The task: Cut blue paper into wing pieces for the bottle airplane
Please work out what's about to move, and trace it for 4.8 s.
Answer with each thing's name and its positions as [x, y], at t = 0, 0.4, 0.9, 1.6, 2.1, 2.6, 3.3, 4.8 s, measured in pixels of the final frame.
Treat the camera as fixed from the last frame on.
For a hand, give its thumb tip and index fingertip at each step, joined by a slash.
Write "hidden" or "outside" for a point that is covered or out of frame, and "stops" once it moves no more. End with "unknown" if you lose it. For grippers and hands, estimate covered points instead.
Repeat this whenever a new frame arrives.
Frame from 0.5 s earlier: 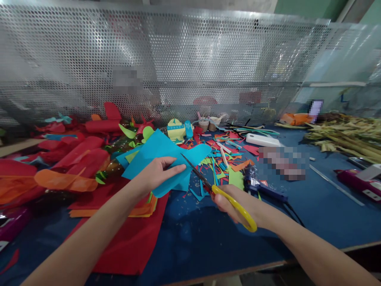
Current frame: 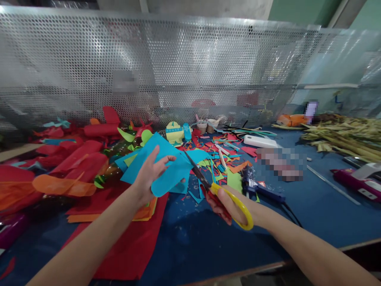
yellow-handled scissors: [217, 191] [220, 186] [213, 198] [216, 201] [213, 197] [210, 196] [213, 199] [213, 198]
left hand: [166, 148]/[179, 161] [203, 184]/[199, 173] [183, 167]/[186, 181] [189, 171]/[190, 191] [188, 172]/[188, 185] [189, 172]/[189, 188] [191, 173]/[193, 188] [190, 172]/[193, 185]
right hand: [215, 190]/[215, 207] [222, 192]/[213, 198] [216, 216]/[210, 213] [219, 223]/[204, 209] [212, 214]/[209, 206] [210, 218]/[207, 207] [214, 216]/[208, 209] [215, 213]/[212, 212]

